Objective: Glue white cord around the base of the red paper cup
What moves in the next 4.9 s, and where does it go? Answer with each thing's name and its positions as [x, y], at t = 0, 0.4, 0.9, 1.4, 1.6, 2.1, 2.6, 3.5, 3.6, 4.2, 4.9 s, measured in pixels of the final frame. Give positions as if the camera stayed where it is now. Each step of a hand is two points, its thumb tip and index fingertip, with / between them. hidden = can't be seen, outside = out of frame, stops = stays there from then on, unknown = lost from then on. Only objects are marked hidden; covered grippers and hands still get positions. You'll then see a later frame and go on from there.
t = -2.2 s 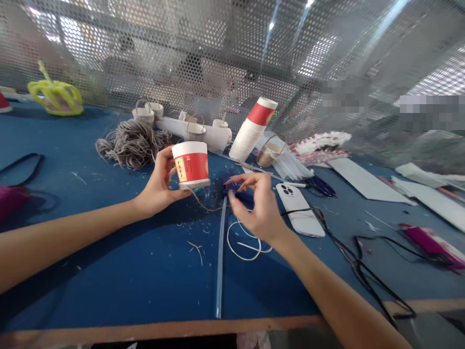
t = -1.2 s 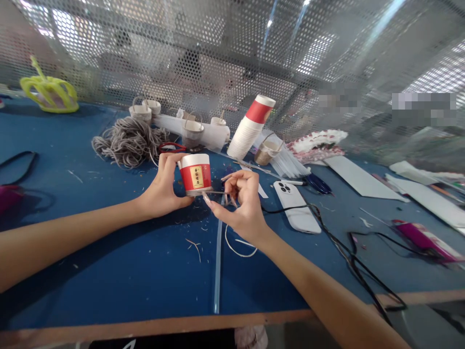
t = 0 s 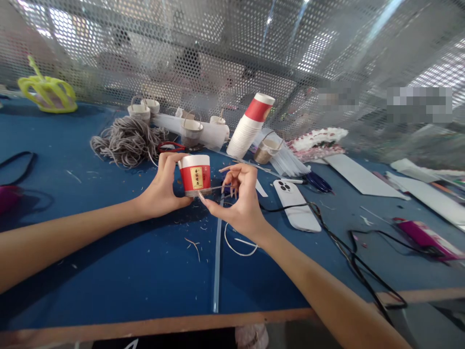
red and white paper cup: [195, 175] [195, 175] [196, 175] [195, 175] [196, 175] [200, 179] [202, 180] stops
grey-white cord: [211, 189] [211, 189] [211, 190] [211, 189] [212, 189] [213, 194] [210, 200] stops
left hand: [189, 195]/[190, 159] [189, 195]/[190, 160] [188, 195]/[189, 159] [190, 195]/[190, 159] [190, 195]/[190, 158] [191, 201]/[197, 150] [193, 204]/[199, 153] [194, 207]/[202, 157] [195, 207]/[203, 158] [195, 208]/[203, 161] [195, 208]/[201, 162]
right hand: [204, 200]/[228, 172] [206, 199]/[229, 171] [210, 197]/[230, 170] [204, 196]/[227, 169] [207, 199]/[228, 170] [214, 210]/[220, 179] [213, 208]/[209, 194] [212, 207]/[212, 195] [212, 207]/[213, 194] [213, 208]/[216, 193] [215, 210]/[218, 199]

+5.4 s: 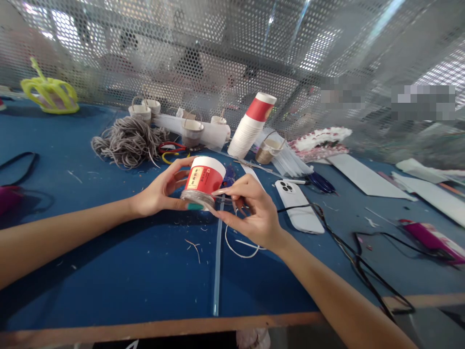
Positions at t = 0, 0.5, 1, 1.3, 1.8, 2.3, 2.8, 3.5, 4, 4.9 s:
right hand: [217, 211]/[223, 195] [216, 212]/[220, 198] [215, 212]/[218, 199] [215, 212]/[219, 203] [214, 212]/[221, 195] [214, 215]/[221, 196] [225, 210]/[223, 196] [223, 209]/[223, 197] [221, 208]/[220, 201] [220, 209]/[217, 203]

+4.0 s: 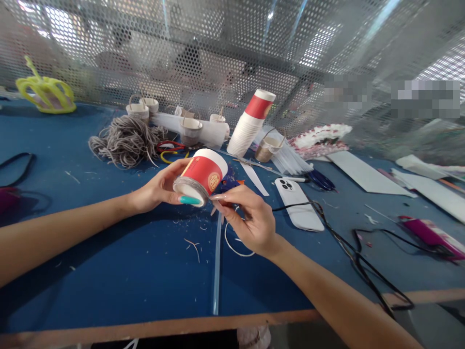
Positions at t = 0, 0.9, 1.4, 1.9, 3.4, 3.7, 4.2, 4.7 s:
red and white paper cup: [201, 176] [201, 175] [196, 167] [172, 143] [203, 179] [202, 182] [202, 178] [203, 182]
grey-white cord: [205, 196] [204, 195] [201, 188] [192, 183] [202, 201] [200, 206] [203, 201] [203, 204]
left hand: [185, 204]/[198, 163] [186, 201]/[197, 163] [181, 191]/[191, 160] [163, 146]/[180, 152] [197, 210]/[179, 166] [191, 221]/[171, 180] [191, 203]/[178, 186] [191, 207]/[182, 196]
right hand: [220, 207]/[219, 200] [219, 208]/[216, 202] [215, 208]/[214, 202] [214, 197]/[215, 224] [208, 209]/[227, 182] [207, 213]/[215, 190] [209, 206]/[214, 193] [208, 208]/[213, 197]

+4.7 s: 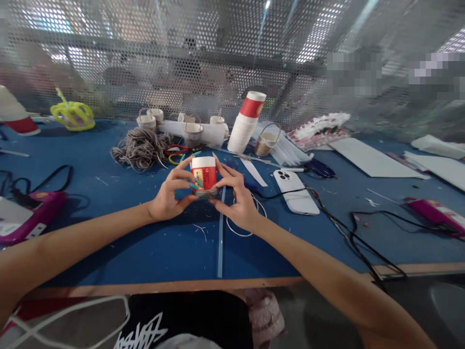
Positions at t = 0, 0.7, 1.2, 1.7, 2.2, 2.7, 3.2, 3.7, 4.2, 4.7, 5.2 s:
red and white paper cup: [204, 176] [204, 174] [204, 173] [203, 174] [203, 174] [203, 175] [203, 176] [203, 174] [203, 174] [210, 181] [209, 186]
left hand: [196, 197]/[188, 187] [195, 194]/[185, 185] [193, 194]/[190, 190] [193, 192]/[191, 192] [196, 194]/[181, 182] [198, 197]/[182, 191] [198, 196]/[182, 188] [197, 196]/[184, 187] [194, 196]/[184, 195] [195, 199]/[184, 184] [205, 216]/[203, 163]
right hand: [211, 197]/[213, 188] [211, 198]/[215, 185] [210, 198]/[220, 181] [210, 198]/[218, 185] [211, 197]/[209, 185] [210, 199]/[206, 188] [211, 198]/[208, 188] [211, 197]/[212, 188] [210, 198]/[216, 186] [205, 205]/[229, 173] [202, 208]/[221, 163]

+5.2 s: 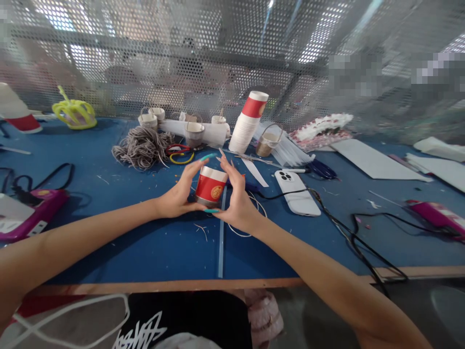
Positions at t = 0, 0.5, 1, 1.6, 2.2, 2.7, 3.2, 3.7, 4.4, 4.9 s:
red and white paper cup: [211, 186] [209, 179] [204, 177] [204, 178] [193, 165] [182, 157] [190, 162] [192, 164] [195, 167] [197, 168]
grey-white cord: [207, 202] [206, 195] [204, 194] [204, 193] [206, 187] [189, 197] stops
blue hot glue gun: [251, 186] [251, 186] [251, 186] [251, 186] [242, 182] [237, 180] [245, 167] [249, 163] [234, 179] [233, 181]
left hand: [207, 216]/[205, 162] [203, 205]/[203, 155] [205, 202]/[195, 157] [205, 203]/[196, 154] [204, 187]/[182, 152] [197, 175]/[169, 147] [198, 176]/[181, 140] [189, 179]/[186, 145] [192, 181]/[191, 146] [194, 183]/[194, 149]
right hand: [204, 207]/[223, 163] [209, 201]/[226, 161] [214, 198]/[231, 155] [213, 199]/[221, 161] [226, 188]/[220, 182] [240, 185]/[242, 166] [243, 176]/[244, 174] [246, 168]/[244, 174] [223, 189]/[232, 198] [222, 190]/[229, 200]

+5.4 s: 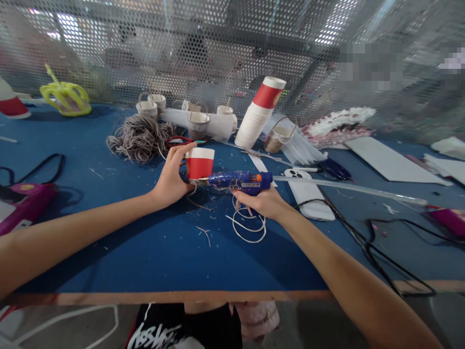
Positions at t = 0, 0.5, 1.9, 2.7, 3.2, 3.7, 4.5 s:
red and white paper cup: [200, 165] [200, 164] [198, 161] [197, 160] [196, 157] [195, 157] [194, 154]
blue hot glue gun: [241, 181] [243, 180] [249, 177] [252, 175] [254, 173] stops
left hand: [197, 181]/[198, 146] [198, 183]/[196, 146] [202, 181]/[189, 148] [203, 181]/[187, 147] [203, 179]/[186, 146] [203, 179]/[185, 145] [203, 178]/[182, 142]
right hand: [230, 191]/[237, 199] [233, 191]/[241, 198] [239, 190]/[248, 195] [243, 188]/[254, 194] [245, 186]/[255, 194] [246, 186]/[256, 194] [242, 179]/[250, 181]

